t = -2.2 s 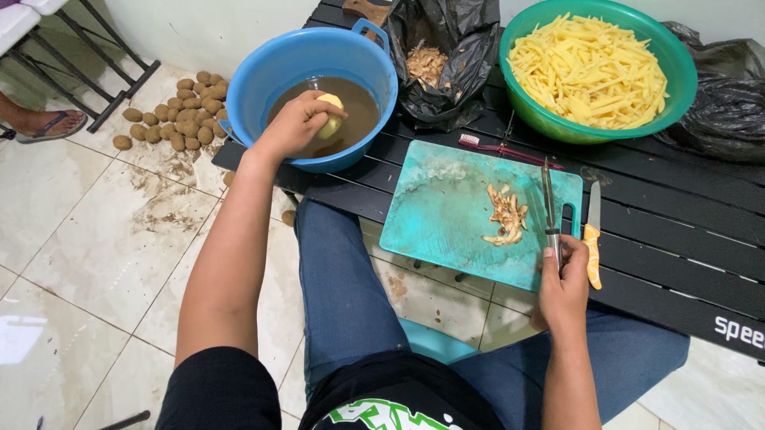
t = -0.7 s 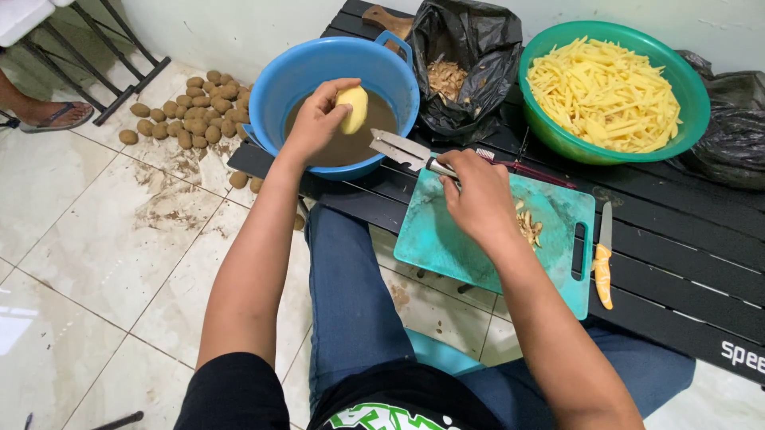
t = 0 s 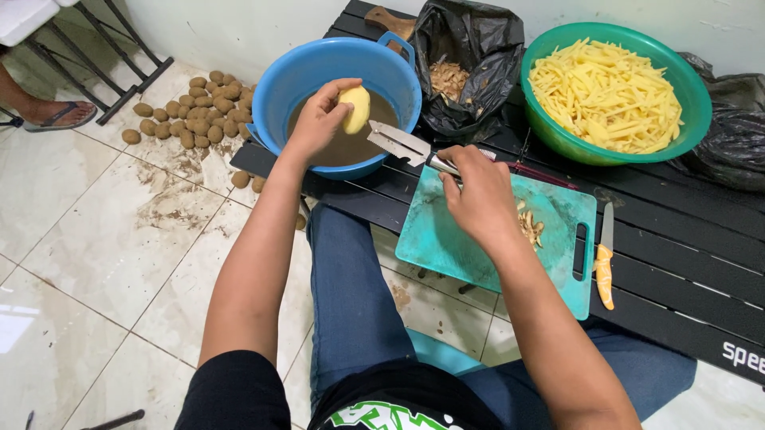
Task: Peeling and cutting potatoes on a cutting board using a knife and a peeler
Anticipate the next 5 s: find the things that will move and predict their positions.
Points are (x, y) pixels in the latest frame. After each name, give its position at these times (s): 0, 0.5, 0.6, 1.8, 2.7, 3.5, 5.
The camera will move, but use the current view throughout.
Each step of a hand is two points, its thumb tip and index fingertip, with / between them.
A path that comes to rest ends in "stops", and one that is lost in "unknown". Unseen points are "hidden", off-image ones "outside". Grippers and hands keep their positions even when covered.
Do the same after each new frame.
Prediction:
peeled yellow potato: (354, 109) (351, 106) (349, 104) (460, 140) (370, 139) (365, 115) (397, 119)
metal peeler with black handle: (428, 159) (432, 159) (433, 170) (592, 238) (537, 242) (422, 182) (527, 211)
left hand: (347, 104)/(360, 83) (341, 101)/(354, 80) (340, 100)/(353, 79) (451, 132)/(462, 110) (378, 142)/(379, 124) (362, 107)/(371, 93) (400, 115)/(402, 97)
right hand: (442, 174)/(439, 157) (445, 179)/(442, 159) (445, 185)/(443, 169) (594, 263)/(602, 248) (543, 263)/(548, 251) (429, 203)/(430, 183) (526, 234)/(537, 212)

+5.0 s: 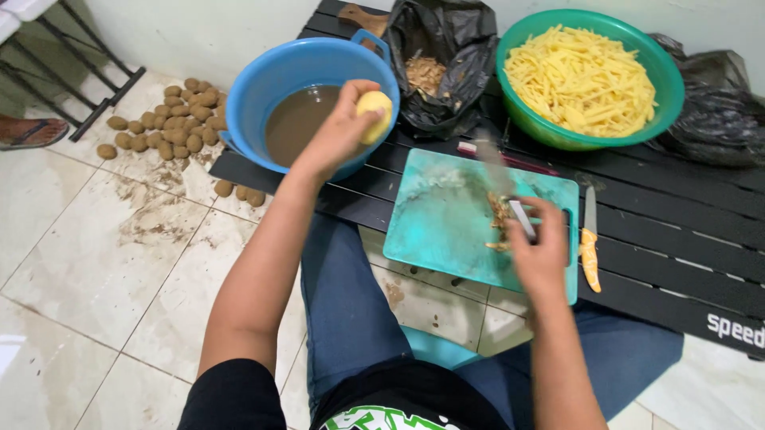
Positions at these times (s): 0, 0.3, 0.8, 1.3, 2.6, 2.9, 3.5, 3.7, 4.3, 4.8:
peeled yellow potato: (374, 116) (463, 184) (468, 202) (474, 204) stops
metal peeler with black handle: (512, 201) (645, 249) stops
pile of potato peels: (498, 219) (498, 219) (498, 219) (512, 228) hidden hidden hidden hidden hidden hidden
left hand: (378, 111)/(379, 93) (467, 193)/(466, 168) (466, 211)/(466, 188) (525, 261)/(537, 206) (481, 27)/(486, 6) (447, 38)/(444, 24) (454, 41)/(451, 6) (433, 32)/(452, 6) (492, 191)/(485, 186) (504, 205)/(507, 202)
right hand: (512, 224)/(522, 201) (643, 274)/(656, 259) (631, 264)/(653, 253) (587, 243)/(594, 231) (675, 302)/(691, 297) (672, 304)/(688, 299) (668, 301)/(683, 299) (672, 299)/(688, 298) (668, 297)/(684, 295) (661, 292)/(676, 290)

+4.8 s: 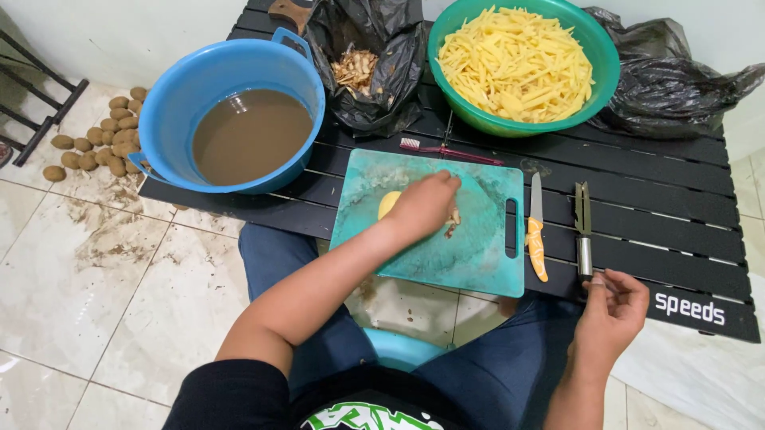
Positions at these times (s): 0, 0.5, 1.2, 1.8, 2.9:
small bunch of potato peel scraps: (452, 217) (449, 219) (454, 224) (454, 192) hidden
left hand: (444, 202)/(448, 197) (443, 193)/(448, 196) (445, 231)/(455, 217) (449, 192)/(448, 188) (413, 122)/(422, 125)
right hand: (600, 277)/(613, 274) (605, 287)/(618, 284) (597, 286)/(610, 283) (591, 287)/(603, 283) (585, 283)/(596, 280)

